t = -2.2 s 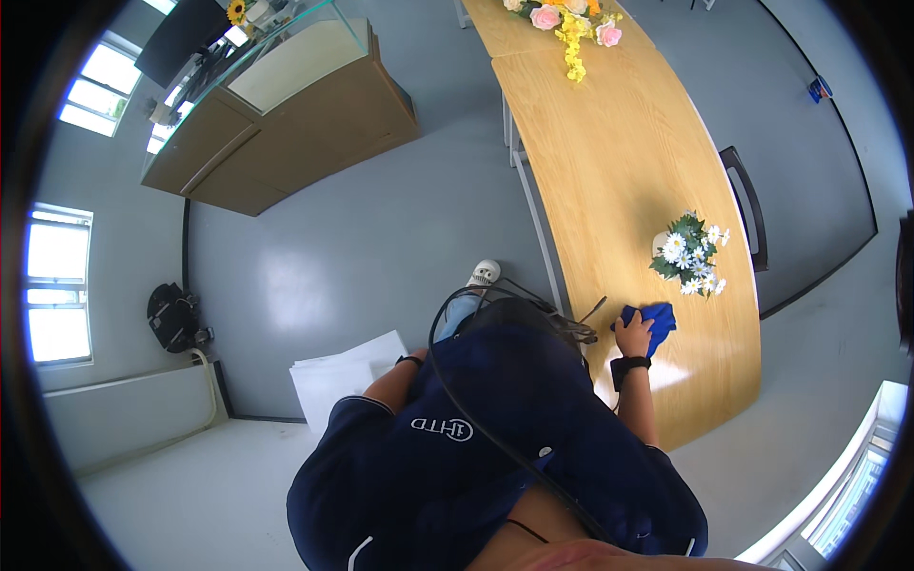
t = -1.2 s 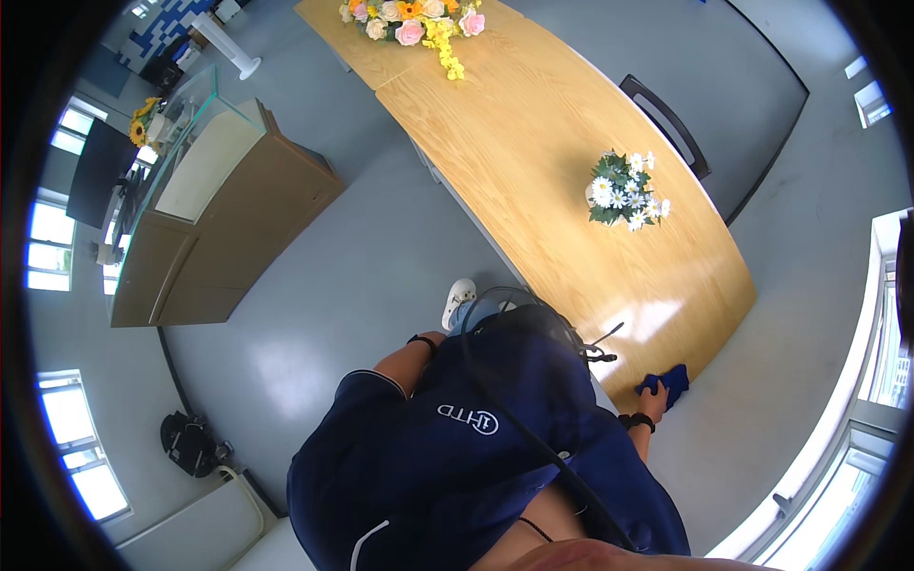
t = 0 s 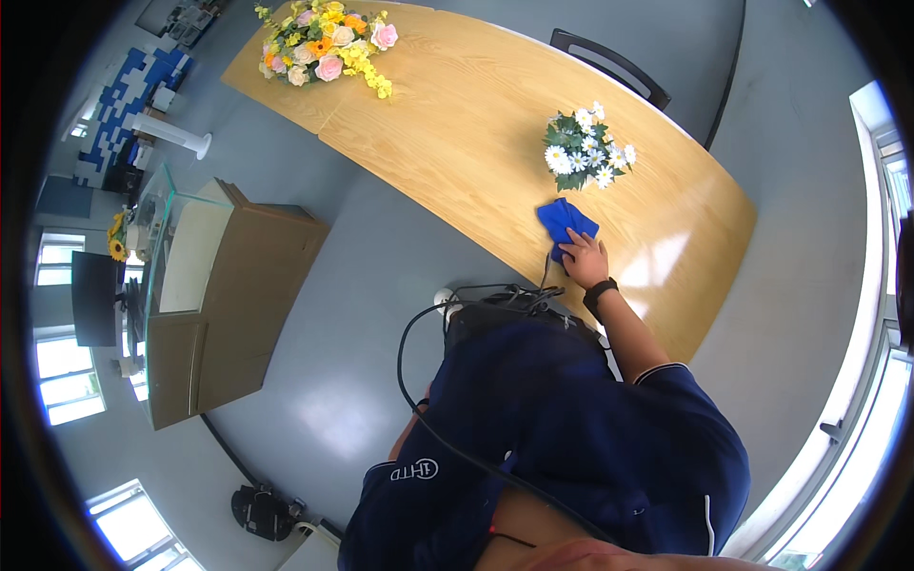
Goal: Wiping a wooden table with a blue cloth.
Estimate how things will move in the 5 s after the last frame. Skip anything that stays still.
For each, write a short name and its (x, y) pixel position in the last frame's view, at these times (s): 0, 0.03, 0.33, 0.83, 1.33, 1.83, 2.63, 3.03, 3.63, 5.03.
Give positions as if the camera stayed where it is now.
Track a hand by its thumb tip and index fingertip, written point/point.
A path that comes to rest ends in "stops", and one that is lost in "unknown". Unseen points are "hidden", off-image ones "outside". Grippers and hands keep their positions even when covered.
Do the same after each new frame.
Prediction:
blue cloth: (567, 226) (577, 228) (681, 294) (688, 303) (573, 211) (656, 243) (696, 327) (654, 295) (569, 237) (692, 336)
left hand: (445, 388)/(443, 390) (445, 387)/(443, 388) (447, 358)/(444, 358) (468, 330)/(466, 326) (452, 383)/(453, 387) (451, 355)/(450, 355) (451, 346)/(450, 345) (416, 339)/(417, 339) (391, 338)/(392, 339) (458, 327)/(460, 325)
right hand: (568, 259)/(563, 248) (578, 260)/(575, 249) (665, 307)/(670, 299) (668, 301)/(675, 298) (563, 233)/(565, 222) (645, 264)/(648, 253) (679, 317)/(684, 319) (629, 288)/(641, 286) (545, 256)/(554, 244) (673, 354)/(680, 348)

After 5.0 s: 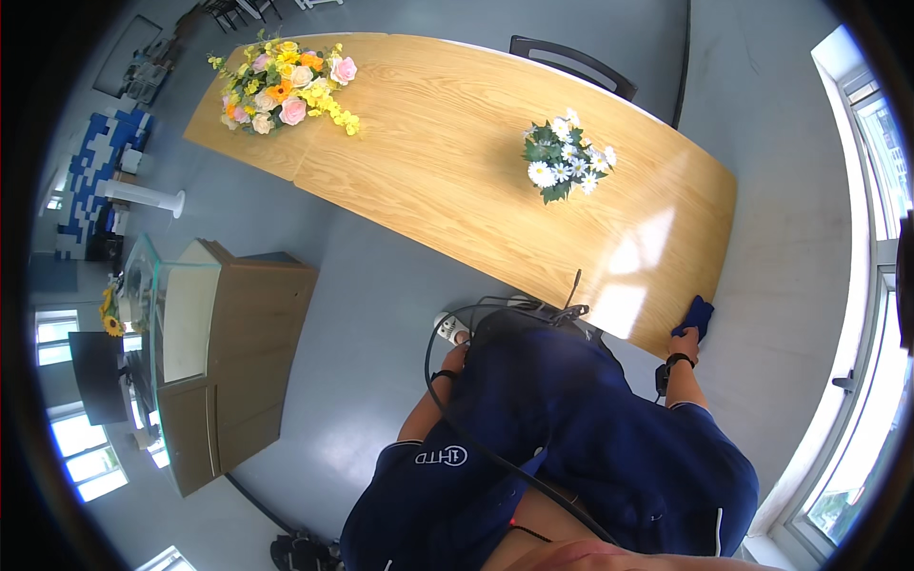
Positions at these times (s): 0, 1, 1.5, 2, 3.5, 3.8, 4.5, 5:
blue cloth: (695, 317) (610, 254) (543, 228) (516, 216) (302, 150) (303, 145) (275, 142) (271, 140)
left hand: (467, 350)/(469, 347) (418, 361)/(417, 359) (384, 376)/(386, 374) (380, 381)/(381, 380) (277, 291)/(281, 293) (261, 259)/(266, 262) (258, 226)/(261, 228) (240, 217)/(243, 221)
right hand: (680, 338)/(686, 331) (587, 267)/(596, 264) (520, 247)/(529, 238) (492, 233)/(502, 225) (303, 168)/(297, 156) (303, 168)/(300, 150) (275, 156)/(273, 140) (266, 154)/(270, 140)

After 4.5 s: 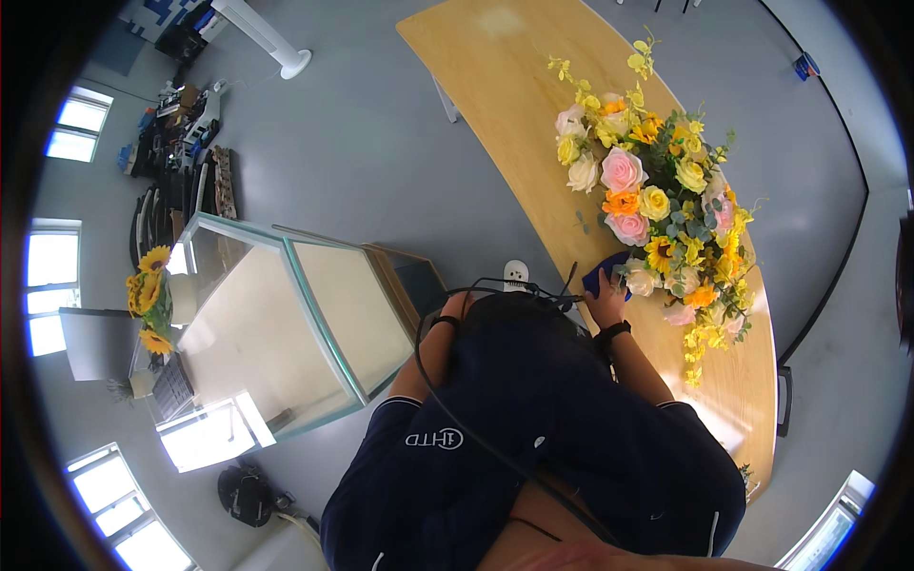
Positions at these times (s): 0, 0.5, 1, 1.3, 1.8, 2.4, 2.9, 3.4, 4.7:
blue cloth: (606, 274) (596, 254) (584, 225) (555, 180) (534, 125) (469, 45) (441, 26) (444, 27) (477, 17)
left hand: (473, 297)/(471, 295) (454, 269)/(451, 270) (441, 200)/(438, 203) (416, 177)/(417, 182) (392, 192)/(391, 194) (350, 167)/(351, 173) (333, 137)/(334, 144) (308, 103)/(309, 107) (362, 14)/(363, 17)
right hand: (593, 294)/(606, 269) (580, 271)/(592, 248) (564, 232)/(578, 219) (542, 192)/(557, 180) (512, 134)/(525, 125) (454, 57)/(460, 49) (428, 36)/(433, 30) (429, 32)/(440, 29) (471, 12)/(476, 20)

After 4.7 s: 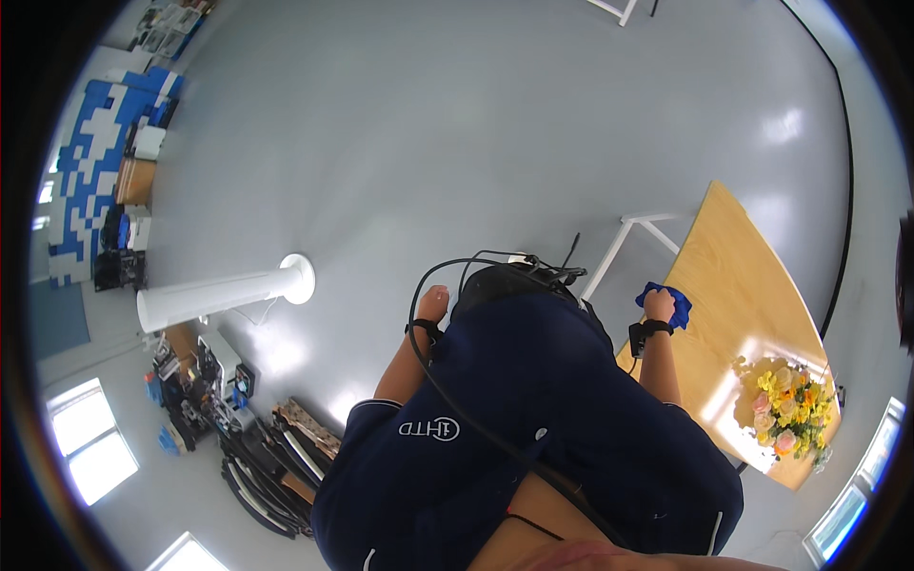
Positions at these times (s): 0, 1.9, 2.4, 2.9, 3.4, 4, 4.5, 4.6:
blue cloth: (668, 304) (713, 224) (711, 229) (707, 230) (696, 279) (669, 313) (753, 345) (759, 336)
left hand: (445, 292)/(445, 291) (586, 74)/(583, 77) (625, 71)/(623, 72) (693, 76)/(689, 78) (703, 89)/(699, 89) (768, 139)/(765, 141) (749, 116)/(745, 115) (751, 120)/(747, 119)
right hand: (656, 291)/(659, 295) (709, 203)/(713, 214) (709, 208)/(715, 226) (712, 215)/(711, 234) (706, 271)/(698, 286) (685, 317)/(673, 321) (756, 320)/(754, 329) (761, 310)/(759, 319)

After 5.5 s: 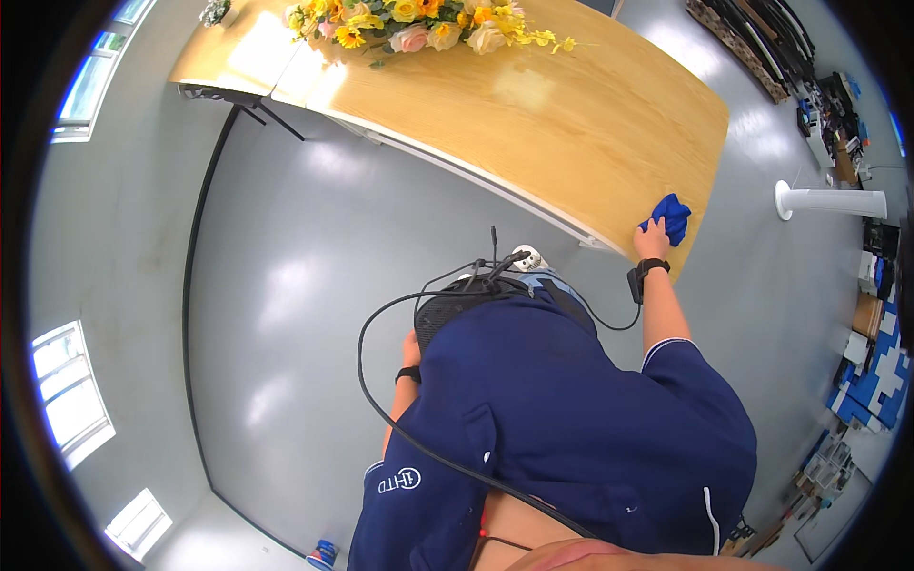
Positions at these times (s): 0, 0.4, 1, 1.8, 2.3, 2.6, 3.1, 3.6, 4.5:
blue cloth: (668, 218) (634, 164) (610, 171) (594, 108) (468, 57) (459, 58) (398, 51) (312, 60) (541, 136)
left hand: (426, 332)/(424, 329) (422, 374)/(424, 372) (416, 371)/(417, 370) (353, 308)/(359, 309) (365, 314)/(369, 315) (353, 302)/(357, 304) (277, 252)/(282, 252) (281, 288)/(288, 289) (314, 212)/(319, 214)
right hand: (644, 227)/(653, 218) (602, 179)/(611, 172) (592, 194)/(599, 183) (556, 113)/(568, 110) (440, 74)/(453, 60) (431, 77)/(444, 65) (372, 72)/(383, 63) (303, 90)/(308, 79) (518, 162)/(524, 151)

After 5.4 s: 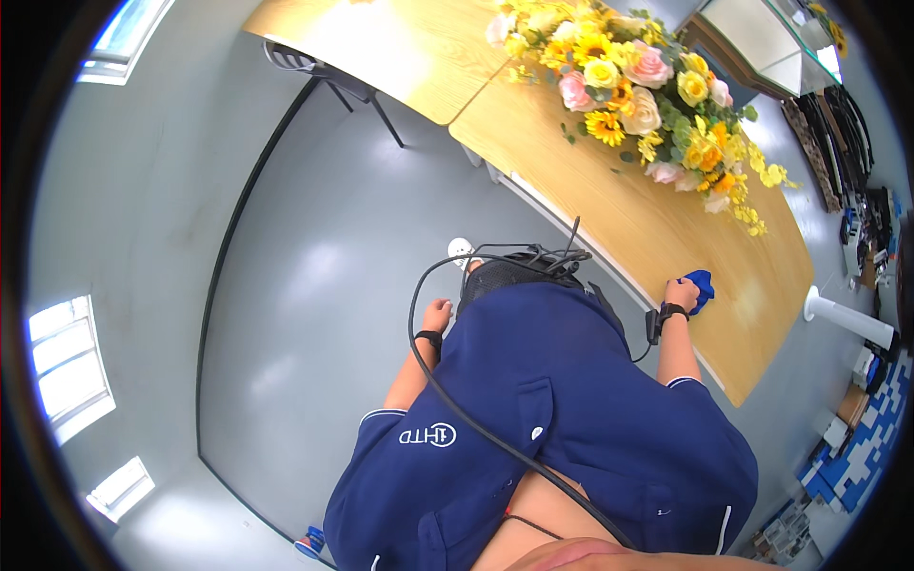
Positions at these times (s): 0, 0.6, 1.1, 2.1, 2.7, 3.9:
blue cloth: (698, 288) (569, 159) (520, 123) (533, 63) (481, 84) (329, 37)
left hand: (449, 303)/(448, 300) (378, 311)/(380, 309) (384, 311)/(388, 312) (318, 242)/(324, 244) (302, 199)/(306, 201) (258, 211)/(262, 214)
right hand: (676, 282)/(681, 280) (537, 167)/(545, 162) (490, 134)/(498, 126) (530, 59)/(536, 62) (462, 96)/(467, 91) (319, 36)/(328, 38)

